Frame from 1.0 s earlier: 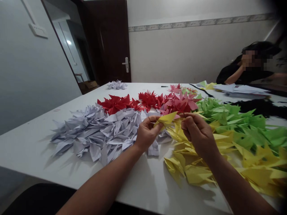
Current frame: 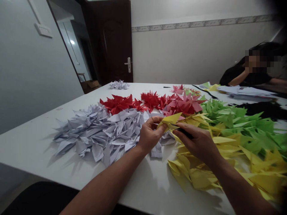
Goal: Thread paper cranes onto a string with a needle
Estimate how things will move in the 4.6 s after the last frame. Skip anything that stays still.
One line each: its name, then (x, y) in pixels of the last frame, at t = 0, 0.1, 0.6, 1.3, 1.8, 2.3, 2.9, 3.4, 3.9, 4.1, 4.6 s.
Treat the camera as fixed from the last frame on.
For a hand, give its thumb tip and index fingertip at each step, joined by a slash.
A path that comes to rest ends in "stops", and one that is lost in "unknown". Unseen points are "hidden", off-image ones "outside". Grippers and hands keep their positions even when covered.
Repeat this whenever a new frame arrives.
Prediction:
yellow paper crane: (171, 120) (171, 120) (171, 121) (167, 128) (166, 129) (168, 134) (201, 118) (190, 120) hidden hidden hidden
yellow paper crane: hidden hidden hidden hidden hidden hidden hidden hidden hidden (187, 118) (167, 121)
small black snips: (183, 132) (183, 132) (185, 133) (182, 128) (183, 130) (182, 128) (222, 111) (206, 118) (202, 115) (200, 114) (183, 131)
needle with string: (158, 124) (158, 124) (158, 125) (161, 123) (163, 121) (168, 123) (165, 125) (169, 126) (169, 127) (169, 128) (151, 121)
left hand: (168, 124)/(166, 120) (168, 124)/(165, 120) (169, 124)/(166, 121) (169, 124)/(167, 119) (170, 123)/(164, 118) (174, 127)/(168, 121) (167, 124)/(164, 121) (166, 132)/(170, 131) (166, 133)/(171, 131) (166, 133)/(172, 131) (166, 126)/(159, 114)
right hand: (175, 131)/(173, 126) (175, 131)/(173, 127) (175, 131)/(172, 127) (175, 129)/(173, 125) (176, 130)/(173, 125) (174, 130)/(174, 128) (211, 114)/(213, 117) (195, 116)/(195, 118) (182, 123)/(185, 124) (191, 117)/(193, 121) (172, 131)/(171, 131)

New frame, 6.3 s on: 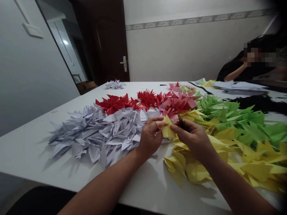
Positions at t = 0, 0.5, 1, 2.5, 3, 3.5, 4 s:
yellow paper crane: (168, 128) (165, 122) (162, 122) (164, 120) (166, 120) stops
small black snips: (181, 122) (182, 127) (181, 128) (178, 129) (178, 130) (179, 130) (180, 129)
left hand: (163, 129)/(168, 124) (155, 121)/(164, 125) (166, 125)/(158, 116) (161, 126)/(164, 118) (161, 126)/(167, 119) (162, 127)/(168, 119) (165, 127)/(167, 118)
right hand: (170, 126)/(173, 129) (171, 129)/(172, 130) (171, 129)/(170, 124) (170, 129)/(169, 129) stops

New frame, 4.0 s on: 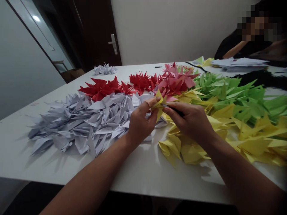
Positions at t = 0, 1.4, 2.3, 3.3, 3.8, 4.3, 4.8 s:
yellow paper crane: (159, 104) (183, 97) (190, 93) hidden hidden hidden hidden
yellow paper crane: hidden hidden hidden (149, 92) (146, 101) (147, 103) (151, 108)
small black snips: (175, 110) (210, 92) (211, 92) (164, 99) (171, 109) stops
needle with string: (149, 105) (155, 106) (155, 106) hidden hidden hidden hidden
left hand: (158, 110)/(160, 99) (159, 115)/(158, 97) (154, 113)/(160, 105) (145, 100)/(144, 94) (140, 101)/(142, 97) (141, 101)/(147, 94) (153, 101)/(149, 95)
right hand: (164, 109)/(163, 112) (192, 90)/(192, 92) (197, 89)/(197, 90) (158, 98)/(157, 97) (158, 110)/(159, 101) (159, 110)/(155, 109) (157, 109)/(156, 106)

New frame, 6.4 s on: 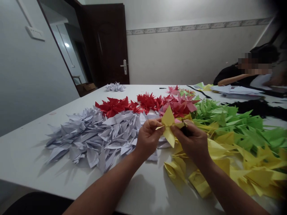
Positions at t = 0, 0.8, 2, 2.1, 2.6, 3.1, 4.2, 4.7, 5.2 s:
yellow paper crane: (169, 125) (159, 120) (162, 123) (161, 122) (156, 119) (161, 125) hidden hidden hidden
small black snips: (185, 129) (180, 129) (178, 130) (178, 130) (175, 133) (179, 129) (235, 128) hidden hidden
needle with string: hidden hidden (150, 123) (148, 123) hidden hidden (159, 126) (159, 127) hidden
left hand: (167, 127)/(160, 127) (160, 121)/(159, 122) (161, 127)/(159, 121) (159, 126)/(157, 120) (157, 123)/(152, 117) (161, 123)/(153, 116) (159, 131)/(165, 128) (159, 132)/(166, 129) (157, 122)/(162, 123)
right hand: (172, 127)/(176, 133) (172, 129)/(170, 124) (170, 130)/(167, 124) (170, 130)/(167, 125) (166, 132)/(163, 128) (169, 133)/(168, 117) (220, 129)/(222, 127) unknown

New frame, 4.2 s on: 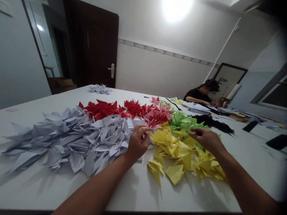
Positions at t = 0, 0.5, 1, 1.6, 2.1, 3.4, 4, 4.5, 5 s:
yellow paper crane: hidden hidden hidden (145, 129) (150, 132) (152, 130) (152, 132) (153, 131) (143, 124)
small black snips: (196, 133) hidden hidden (158, 137) (158, 137) hidden hidden hidden (158, 136)
left hand: (147, 133)/(152, 131) (147, 134)/(153, 132) (147, 126)/(150, 127) (147, 129)/(142, 123) (150, 132)/(144, 123) (151, 128)/(149, 127) (152, 129)/(149, 128) (151, 129)/(148, 127) (144, 128)/(148, 126)

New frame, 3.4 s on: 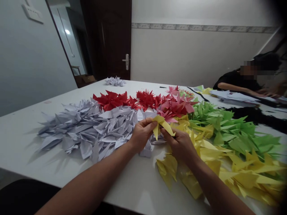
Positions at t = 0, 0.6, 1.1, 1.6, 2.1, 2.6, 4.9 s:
yellow paper crane: (161, 125) (162, 127) (163, 126) (151, 117) (157, 121) (164, 125) hidden
small black snips: hidden hidden hidden (169, 132) (175, 130) (181, 127) hidden
left hand: (160, 123)/(158, 121) (161, 123)/(158, 122) (160, 123)/(157, 121) (152, 122)/(157, 119) (156, 124)/(159, 121) (170, 136)/(167, 128) (161, 135)/(168, 133)
right hand: (162, 130)/(165, 140) (162, 129)/(165, 139) (163, 130)/(163, 138) (164, 131)/(160, 127) (166, 129)/(164, 124) (169, 126)/(169, 126) (190, 111)/(195, 109)

